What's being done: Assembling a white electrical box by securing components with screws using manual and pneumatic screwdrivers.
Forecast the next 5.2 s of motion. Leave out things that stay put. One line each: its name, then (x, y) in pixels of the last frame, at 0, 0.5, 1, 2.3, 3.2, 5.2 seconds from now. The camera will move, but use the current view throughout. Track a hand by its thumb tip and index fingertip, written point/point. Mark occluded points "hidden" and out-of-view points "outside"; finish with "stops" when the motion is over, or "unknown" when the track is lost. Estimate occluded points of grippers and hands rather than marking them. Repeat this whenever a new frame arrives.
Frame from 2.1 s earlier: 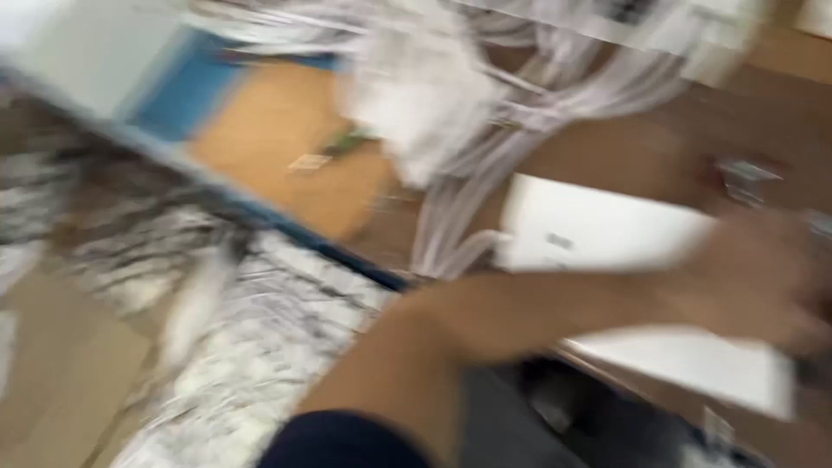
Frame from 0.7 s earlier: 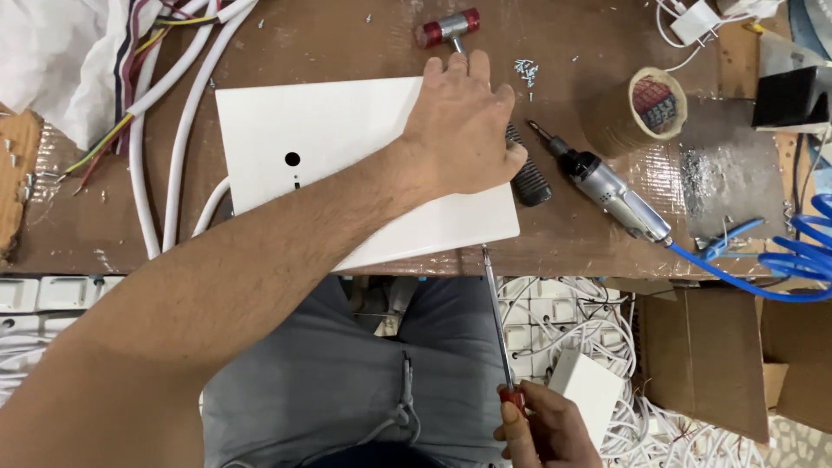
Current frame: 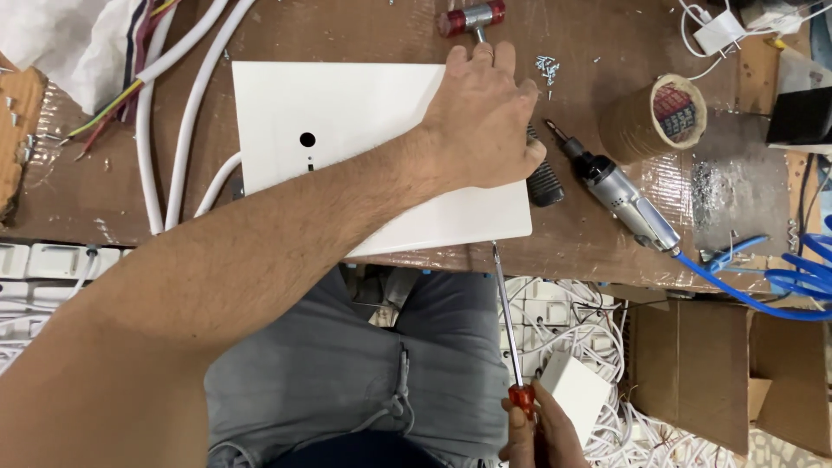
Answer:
white electrical box: (382, 156) (375, 153) (375, 155) (369, 152) (367, 154) (396, 167)
red-handled screwdriver: (517, 371) (512, 367) (509, 368) (510, 360) (509, 360) (423, 335)
left hand: (526, 135)/(499, 107) (525, 133)/(493, 104) (525, 133)/(493, 104) (523, 130)/(489, 100) (521, 131)/(489, 100) (574, 57)/(583, 55)
right hand: (520, 418)/(537, 390) (525, 411)/(521, 388) (532, 404)/(497, 385) (529, 399)/(510, 380) (538, 386)/(503, 376) (426, 363)/(414, 350)

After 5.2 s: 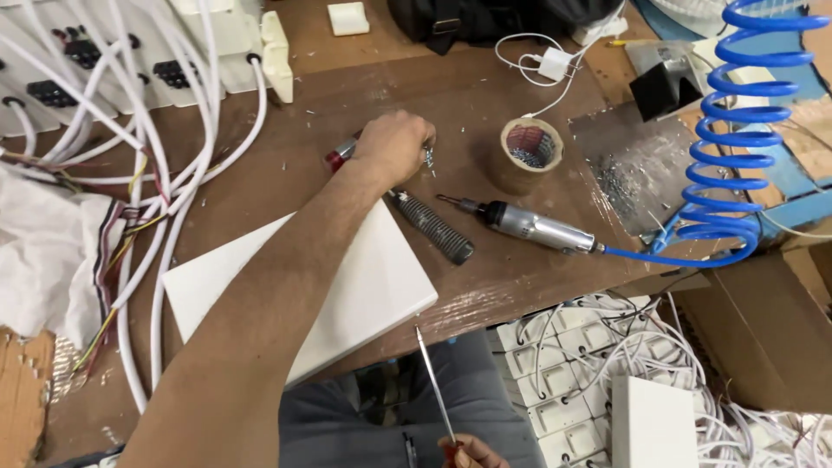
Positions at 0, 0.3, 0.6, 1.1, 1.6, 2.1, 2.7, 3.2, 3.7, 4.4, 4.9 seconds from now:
white electrical box: (302, 289) (302, 289) (302, 289) (302, 289) (302, 289) (298, 283) (298, 257) (296, 261) stops
red-handled screwdriver: (446, 423) (442, 425) (445, 423) (441, 418) (445, 410) (443, 397) (431, 419) (433, 425) (435, 445) (425, 456) (422, 459)
small silver screw: hidden hidden hidden hidden (194, 414) (197, 375) (240, 409) (276, 397) (309, 385) (312, 390) (298, 368)
left hand: (416, 154)/(423, 150) (414, 156)/(423, 156) (416, 154)/(420, 160) (387, 115)/(401, 110) (173, 408)/(196, 425) (177, 374)/(206, 373) (227, 404)/(245, 418) (267, 392)/(280, 396) (296, 386)/(315, 386) (300, 386)/(318, 387) (305, 391)/(320, 386)
right hand: (457, 452)/(444, 443) (458, 448)/(436, 443) (461, 449)/(439, 442) (460, 443)/(434, 435) (444, 435)/(425, 446) (444, 405)/(423, 438) (439, 465)/(424, 439) outside/(427, 449) outside outside outside

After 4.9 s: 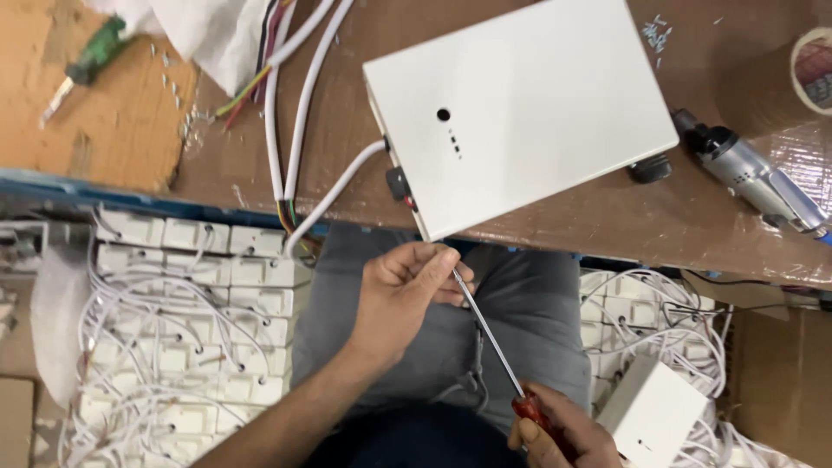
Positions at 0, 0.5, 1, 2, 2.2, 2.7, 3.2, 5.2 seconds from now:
white electrical box: (517, 110) (521, 86) (519, 82) (526, 89) (526, 89) (526, 89) (517, 86) (544, 76)
red-handled screwdriver: (504, 364) (489, 317) (448, 321) (418, 324) (422, 325) (412, 316) (432, 306) (516, 331)
small silver screw: (445, 232) (440, 202) (408, 194) (413, 180) (419, 184) (405, 171) (404, 171) hidden
left hand: (448, 260)/(457, 261) (438, 198)/(444, 193) (396, 196)/(413, 192) (402, 220)/(428, 217) (413, 222)/(426, 222) (409, 206)/(411, 201) (441, 28)/outside (511, 185)/(514, 135)
right hand: (528, 428)/(522, 389) (502, 361)/(486, 332) (462, 363)/(440, 335) (434, 341)/(385, 345) (442, 334)/(384, 346) (413, 371)/(378, 375) (442, 362)/(413, 345) (537, 360)/(521, 340)

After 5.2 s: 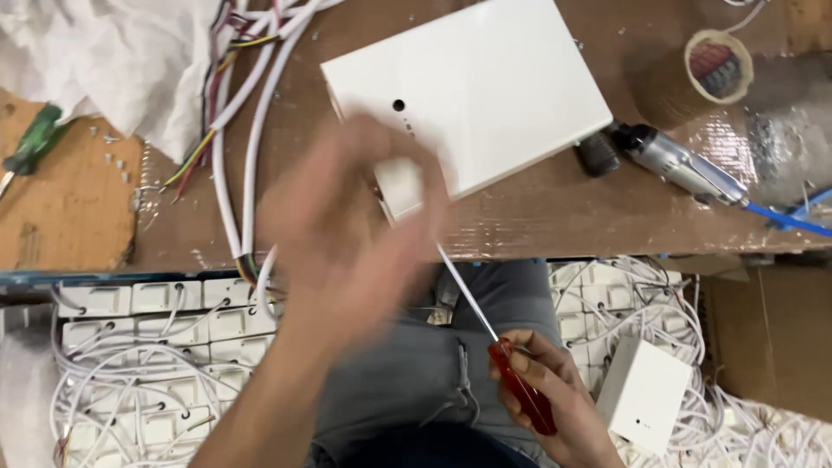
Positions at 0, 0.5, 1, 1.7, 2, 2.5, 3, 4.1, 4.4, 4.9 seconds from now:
red-handled screwdriver: (494, 335) (494, 319) (496, 317) (487, 318) (491, 323) (493, 316) (492, 320) (491, 317) (483, 319) (482, 319)
right hand: (517, 360)/(500, 343) (511, 361)/(506, 334) (511, 377)/(531, 336) (501, 373)/(510, 337) (534, 352)/(491, 345) (510, 365)/(525, 337) (530, 348)/(502, 347) (530, 343)/(496, 360) (497, 361)/(493, 356) (510, 349)/(497, 362)

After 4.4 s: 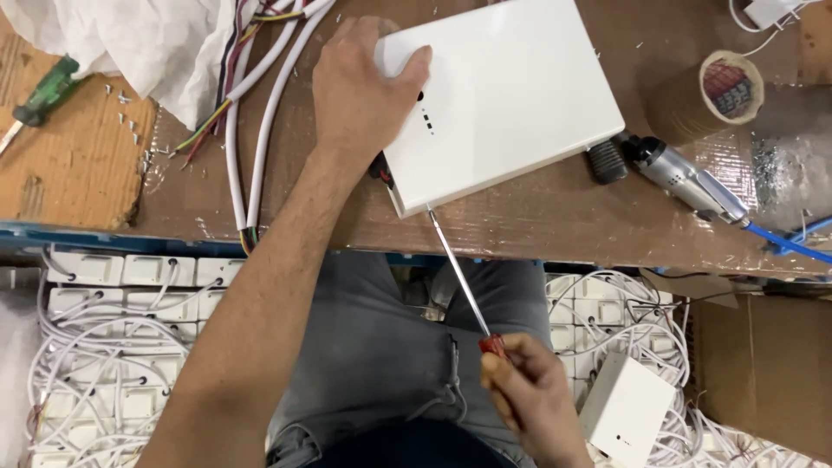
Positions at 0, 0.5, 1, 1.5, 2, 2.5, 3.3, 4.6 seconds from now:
red-handled screwdriver: (480, 319) (477, 316) (489, 311) (479, 320) (591, 344) (727, 237) (727, 148) (705, 136)
silver pneumatic screwdriver with blue coiled hose: (682, 181) (682, 181) (682, 181) (682, 181) (682, 181) (682, 181) (682, 181) (464, 351)
left hand: (420, 57)/(391, 34) (419, 61)/(393, 39) (421, 62)/(393, 37) (419, 60)/(390, 37) (416, 62)/(395, 33) (422, 63)/(400, 40) (419, 64)/(394, 40) (397, 56)/(377, 37)
right hand: (491, 360)/(487, 356) (504, 350)/(491, 362) (491, 361)/(510, 337) (518, 341)/(484, 353) (563, 367)/(558, 361) (692, 286)/(722, 259) (736, 134)/(751, 122) (510, 358)/(453, 344)

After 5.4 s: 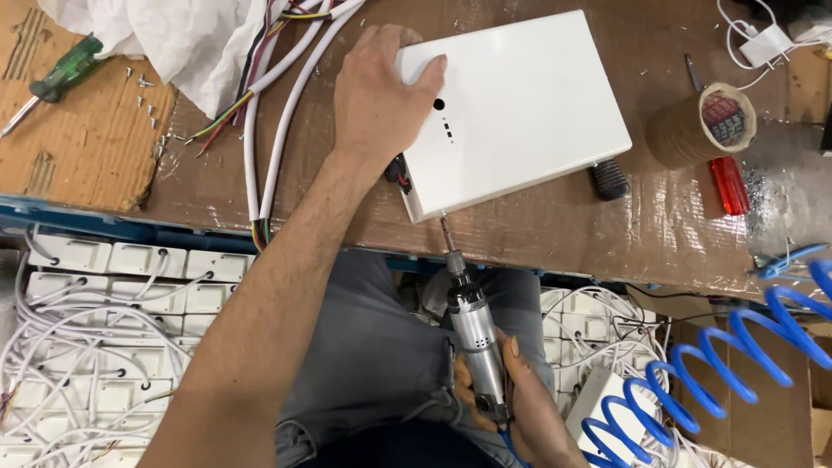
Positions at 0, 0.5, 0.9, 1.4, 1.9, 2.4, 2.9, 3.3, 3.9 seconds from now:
right hand: (513, 335)/(468, 317) (516, 326)/(471, 315) (513, 341)/(477, 326) (517, 331)/(473, 317) (521, 317)/(465, 324) (515, 320)/(465, 331) (525, 316)/(460, 325) (517, 315)/(459, 327) (515, 314)/(456, 327)

